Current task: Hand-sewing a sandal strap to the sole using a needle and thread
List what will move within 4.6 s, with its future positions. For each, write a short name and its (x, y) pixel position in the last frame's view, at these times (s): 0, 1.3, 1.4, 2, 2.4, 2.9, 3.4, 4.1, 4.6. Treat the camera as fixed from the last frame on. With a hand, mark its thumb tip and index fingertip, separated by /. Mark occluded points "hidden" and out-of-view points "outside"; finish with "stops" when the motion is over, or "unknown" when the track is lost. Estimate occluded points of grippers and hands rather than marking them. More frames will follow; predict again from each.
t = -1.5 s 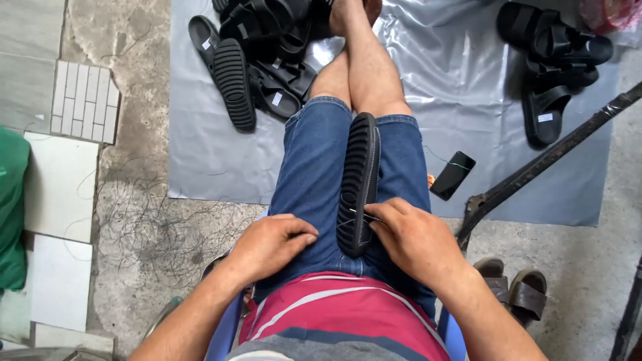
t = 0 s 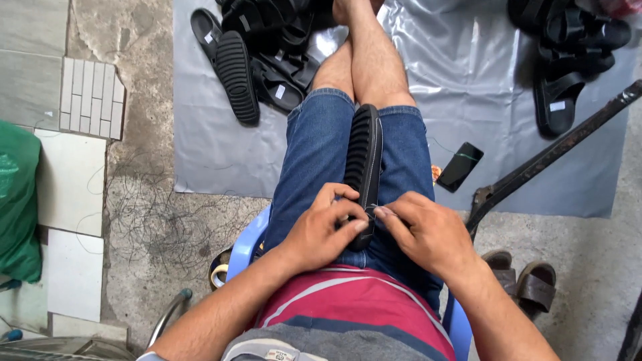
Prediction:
black ribbed-sole sandal: (363, 175) (358, 197) (358, 199) (355, 194) (358, 195) (360, 194) (365, 187) (369, 186) (359, 192)
sewing awl needle: (386, 216) (386, 235) (385, 238) (389, 251) (361, 234) (361, 232) (369, 227) (375, 229) (356, 230)
thin white sewing thread: (369, 211) (354, 236) (340, 239) (353, 236) (355, 240) (357, 239) (287, 221) (276, 223) (332, 228)
left hand: (361, 226)/(364, 221) (288, 289)/(308, 298) (331, 261)/(341, 227) (282, 214)/(295, 227) (345, 256)/(351, 205) (345, 251)/(351, 204) (361, 247)/(362, 203) (367, 252)/(366, 203) (318, 261)/(326, 258)
right hand: (381, 214)/(381, 214) (366, 227)/(364, 222) (367, 227)/(364, 224) (383, 270)/(380, 231) (389, 252)/(363, 231) (394, 250)/(363, 229) (388, 244)/(370, 225) (389, 242)/(380, 237) (373, 245)/(361, 230)

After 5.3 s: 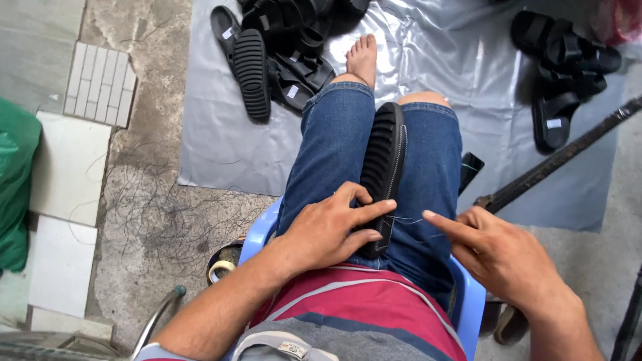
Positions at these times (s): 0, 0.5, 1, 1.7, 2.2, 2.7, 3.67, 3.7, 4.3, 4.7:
sewing awl needle: (423, 220) (420, 230) (432, 239) (411, 222) (414, 219) (393, 211) stops
thin white sewing thread: (403, 220) (396, 221) (390, 230) (391, 215) (389, 210) (366, 213) (388, 219) (387, 218) (373, 211) (365, 215)
left hand: (377, 237)/(393, 202) (389, 223)/(393, 216) (374, 244)/(381, 239) (363, 263)/(378, 269) (358, 222)/(377, 205) (322, 185)/(324, 163) (383, 227)/(386, 175) (384, 227)/(387, 174) (388, 227)/(390, 175) (338, 223)/(339, 219)
right hand: (457, 247)/(429, 214) (403, 229)/(395, 218) (403, 245)/(400, 246) (394, 213)/(391, 209) (394, 209)/(394, 205) (412, 224)/(399, 208) (421, 229)/(394, 209) (421, 230)/(395, 209) (400, 214)/(395, 209) (409, 220)/(400, 211)

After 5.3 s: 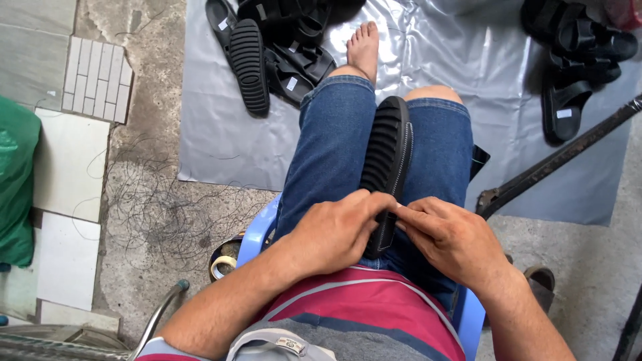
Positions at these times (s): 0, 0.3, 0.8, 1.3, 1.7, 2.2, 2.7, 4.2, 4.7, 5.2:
sewing awl needle: (428, 208) (445, 207) (449, 233) (419, 230) (414, 225) (407, 219) (414, 226) (394, 207) (397, 206) (390, 207)
thin white sewing thread: (396, 212) (414, 210) (414, 219) (397, 222) (407, 218) (385, 215) (388, 214) (378, 208) (307, 195) (364, 214)
left hand: (373, 226)/(395, 204) (367, 219)/(395, 196) (395, 222)/(400, 214) (376, 240)/(383, 235) (362, 223)/(376, 202) (350, 275)/(358, 285) (363, 218)/(375, 199) (388, 222)/(391, 174) (392, 227)/(394, 178) (346, 226)/(349, 228)
right hand: (407, 223)/(391, 210) (475, 234)/(445, 200) (424, 249)/(425, 187) (397, 235)/(400, 231) (473, 201)/(464, 190) (390, 209)/(388, 203) (396, 216)/(393, 211) (418, 223)/(398, 205) (407, 217)/(399, 208) (406, 225)/(396, 209)

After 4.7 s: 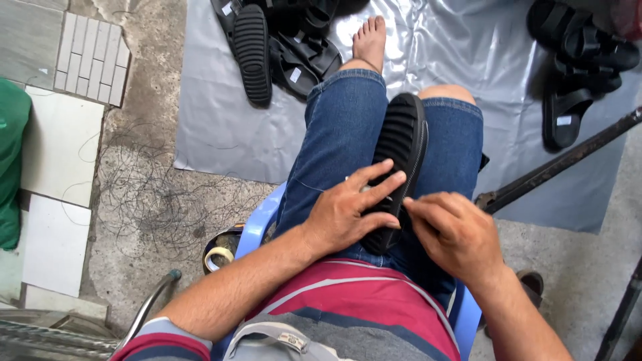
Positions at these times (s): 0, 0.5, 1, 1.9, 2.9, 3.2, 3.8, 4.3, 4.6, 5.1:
sewing awl needle: (402, 204) (396, 204) (402, 206) hidden hidden (430, 212) (438, 225) (404, 202) stops
thin white sewing thread: (313, 189) (373, 210) (387, 209) (408, 208) (402, 220) (407, 209) (391, 206) (390, 206) (396, 206) (386, 203)
left hand: (397, 224)/(403, 174) (354, 221)/(357, 223) (377, 215)/(410, 193) (391, 212)/(397, 207) (359, 211)/(368, 201) (345, 284)/(368, 289) (346, 205)/(363, 196) (381, 223)/(395, 177) (388, 221)/(398, 174) (391, 218)/(399, 165)
right hand: (412, 215)/(405, 206) (411, 222)/(402, 207) (408, 220)/(404, 206) (417, 219)/(412, 226) (411, 211)/(409, 203) (410, 205)/(408, 195) (418, 223)/(412, 202) (434, 220)/(413, 203) (431, 218)/(409, 199) (426, 221)/(408, 202)

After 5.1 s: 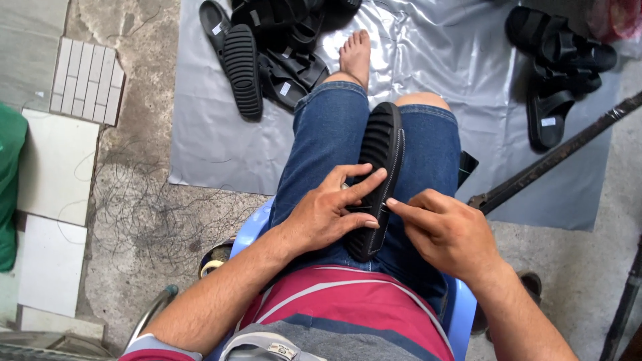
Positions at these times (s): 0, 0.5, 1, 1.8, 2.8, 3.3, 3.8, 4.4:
sewing awl needle: (385, 205) (389, 204) (384, 203) (436, 206) (395, 219) (404, 214) (413, 209) (416, 223)
thin white sewing thread: (369, 208) (366, 207) (367, 203) (406, 207) (386, 222) (401, 218) (377, 215) (377, 210)
left hand: (375, 222)/(380, 171) (383, 225)/(379, 165) (365, 230)/(372, 229) (372, 225)/(389, 188) (373, 236)/(378, 230) (353, 222)/(370, 204) (333, 299)/(355, 308) (347, 218)/(366, 197)
right hand: (410, 223)/(392, 206) (404, 214)/(395, 208) (405, 220)/(389, 205) (470, 231)/(438, 198) (392, 225)/(394, 219) (638, 195)/(606, 211) (394, 207)/(393, 199) (395, 217)/(393, 212)

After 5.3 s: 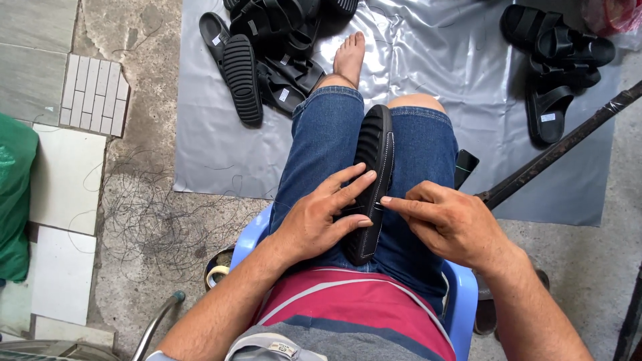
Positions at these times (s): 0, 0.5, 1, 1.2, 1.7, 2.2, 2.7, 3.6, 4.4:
sewing awl needle: (380, 204) (381, 204) (382, 202) (383, 203) (382, 205) (385, 206) (419, 217) hidden (410, 204)
thin white sewing thread: (375, 209) (362, 208) (362, 206) (356, 208) (365, 202) (385, 205) (404, 208) (391, 222) (380, 200)
left hand: (370, 221)/(373, 170) (370, 220)/(376, 171) (376, 222)/(380, 173) (375, 222)/(372, 166) (361, 225)/(376, 223) (353, 214)/(391, 188) (391, 215)/(393, 207) (367, 234)/(374, 229) (337, 256)/(361, 223)
right hand: (411, 216)/(385, 200) (410, 220)/(384, 204) (399, 211)/(388, 204) (397, 213)/(389, 207) (403, 219)/(384, 202) (413, 230)/(389, 200) (432, 231)/(413, 191) (475, 206)/(467, 210) (391, 197)/(387, 188)

